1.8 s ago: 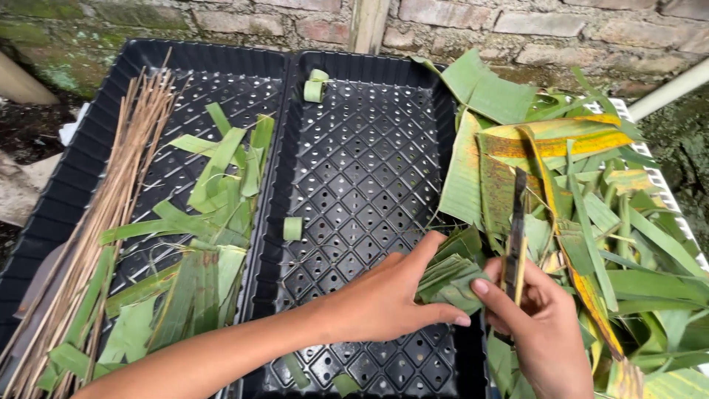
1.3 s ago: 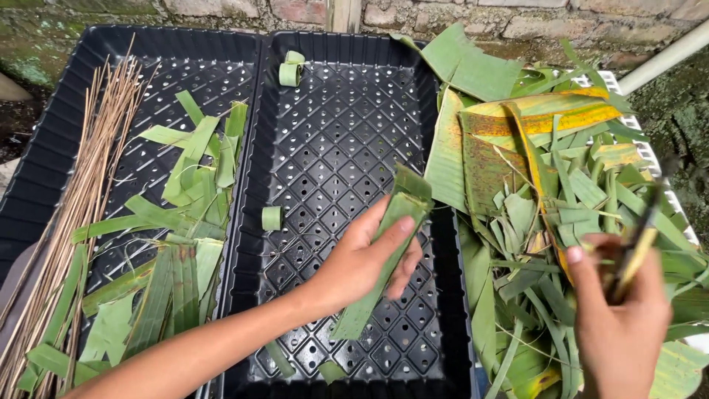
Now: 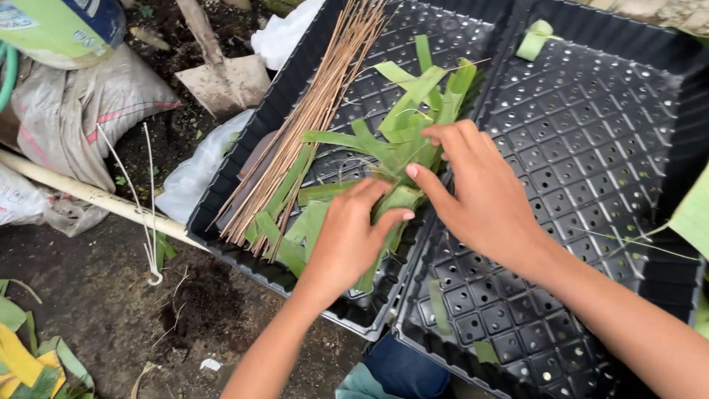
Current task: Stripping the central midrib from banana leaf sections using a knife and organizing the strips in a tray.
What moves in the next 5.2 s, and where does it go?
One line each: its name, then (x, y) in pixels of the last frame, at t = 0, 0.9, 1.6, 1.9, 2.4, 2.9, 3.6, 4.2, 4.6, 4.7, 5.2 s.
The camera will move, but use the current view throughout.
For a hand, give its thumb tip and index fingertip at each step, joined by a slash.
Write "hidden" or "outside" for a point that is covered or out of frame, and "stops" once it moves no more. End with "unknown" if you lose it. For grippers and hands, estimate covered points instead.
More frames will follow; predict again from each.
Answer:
wooden-handled knife: hidden (560, 274) (661, 297) stops
green banana leaf section with yellow-brown edge: (693, 213) (693, 213) (693, 213) (708, 182) outside (637, 169) outside (681, 220) outside outside (637, 202)
left hand: (413, 212)/(401, 193) (235, 295)/(241, 282) (411, 162)/(398, 164) (480, 152)/(453, 170) (692, 160)/outside (649, 105)/(674, 87) outside (671, 298)/(697, 270) (639, 256)/(610, 309) (663, 203)/(623, 225) (692, 144)/outside
right hand: (414, 168)/(421, 138) (568, 267)/(560, 241) outside (673, 246)/outside outside (689, 265)/outside outside (700, 255)/outside outside outside outside

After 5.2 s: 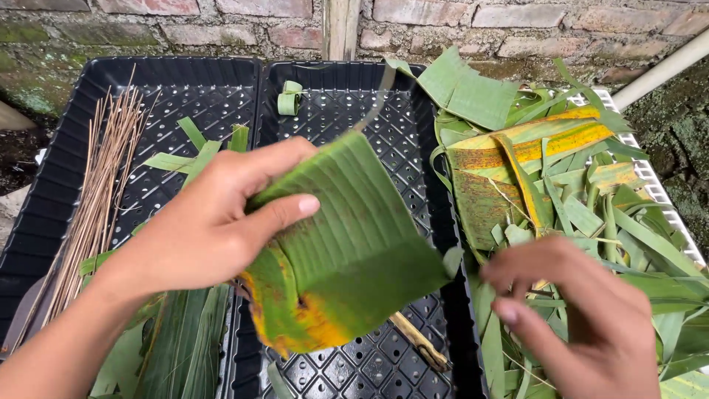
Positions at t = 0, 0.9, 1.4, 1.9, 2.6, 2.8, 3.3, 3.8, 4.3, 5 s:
green banana leaf section with yellow-brown edge: (338, 249) (353, 304) (277, 254) (318, 222) (342, 287) (342, 293) (355, 300) (306, 288) (319, 282) (322, 299)
bunch of long dark green leaf strips: hidden hidden (491, 255) (462, 262) (402, 277) (398, 289) (415, 290) (469, 248) (520, 251) (402, 292)
left hand: (318, 207)/(345, 200) (375, 224)/(357, 237) (257, 209)/(258, 231) (311, 167)/(293, 187) (376, 211)/(357, 221) (382, 206)/(361, 221) (371, 220)/(361, 234) (268, 200)/(275, 217) (321, 191)/(313, 208) (370, 191)/(375, 217)
right hand: (482, 308)/(476, 289) (412, 260)/(419, 266) (587, 188)/(590, 197) unknown

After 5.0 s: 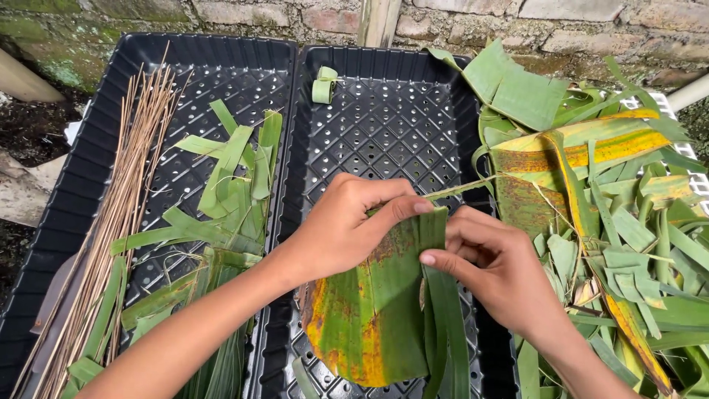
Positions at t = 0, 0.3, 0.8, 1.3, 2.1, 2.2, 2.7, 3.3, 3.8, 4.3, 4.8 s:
green banana leaf section with yellow-brown edge: (366, 310) (373, 298) (370, 316) (364, 319) (303, 304) (272, 309) (335, 291) (335, 305) (360, 301) (256, 267) (327, 293)
bunch of long dark green leaf strips: (443, 305) (445, 298) (433, 299) (428, 311) (522, 247) (584, 249) (503, 272) (416, 308) (433, 316) (610, 257) (617, 291)
left hand: (423, 199)/(424, 226) (421, 233)/(384, 235) (409, 232)/(401, 205) (385, 245)/(389, 256) (304, 204)/(301, 235) (291, 199)/(282, 231) (371, 188)/(361, 208) (373, 229)/(384, 222) (385, 254)/(392, 271) (251, 178)/(241, 207) (348, 211)/(338, 214)
right hand: (423, 255)/(455, 268) (433, 246)/(452, 261) (426, 244)/(449, 264) (410, 240)/(422, 249) (557, 163)/(572, 178) (639, 143)/(649, 151) (498, 230)/(486, 213) (392, 236)/(397, 250) (435, 236)/(451, 243) (667, 170)/(670, 184) (676, 233)/(650, 218)

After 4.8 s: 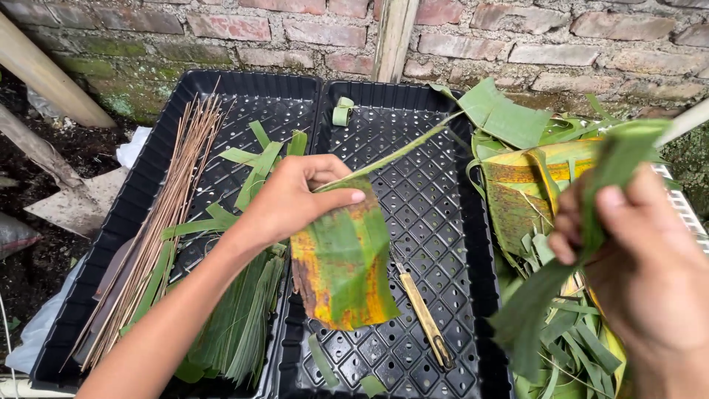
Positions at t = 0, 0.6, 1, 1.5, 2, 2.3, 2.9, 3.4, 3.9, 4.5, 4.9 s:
green banana leaf section with yellow-brown edge: (343, 260) (386, 283) (381, 284) (362, 290) (337, 253) (355, 247) (379, 249) (380, 258) (389, 255) (402, 247) (373, 247)
bunch of long dark green leaf strips: (571, 249) (435, 272) (432, 283) (437, 282) (461, 288) (538, 269) (461, 282) (424, 278) (429, 281) (433, 292) (422, 279)
left hand: (362, 195)/(355, 197) (410, 205)/(416, 214) (394, 206)/(405, 219) (386, 216)/(390, 232) (354, 181)/(358, 198) (344, 166)/(345, 182) (391, 172)/(385, 189) (403, 178)/(406, 194) (412, 220)/(414, 208) (418, 231)/(422, 227) (401, 185)/(401, 200)
right hand: (604, 199)/(590, 192) (434, 234)/(413, 218) (425, 239)/(422, 250) (426, 252)/(443, 267) (453, 268)/(478, 282) (541, 264)/(517, 260) (460, 244)/(454, 245) (416, 229)/(408, 234) (420, 227)/(421, 238) (435, 227)/(445, 238) (416, 240)/(401, 227)

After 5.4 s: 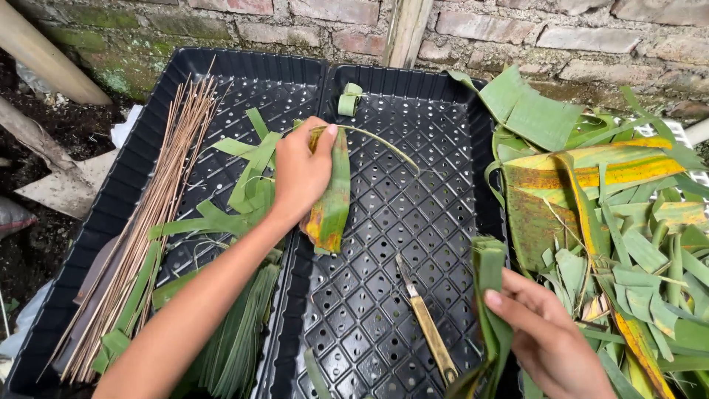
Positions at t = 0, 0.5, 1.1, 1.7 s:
green banana leaf section with yellow-brown edge: (330, 199) (393, 259) (401, 275) (403, 273)
bunch of long dark green leaf strips: (491, 316) (425, 294) (429, 283) (433, 283)
left hand: (333, 134)/(341, 146) (395, 199)/(399, 208) (420, 225)/(420, 225) (423, 233)/(417, 245)
right hand: (484, 304)/(463, 283) (424, 262)/(431, 269) (428, 260)/(422, 238) (431, 258)/(425, 241)

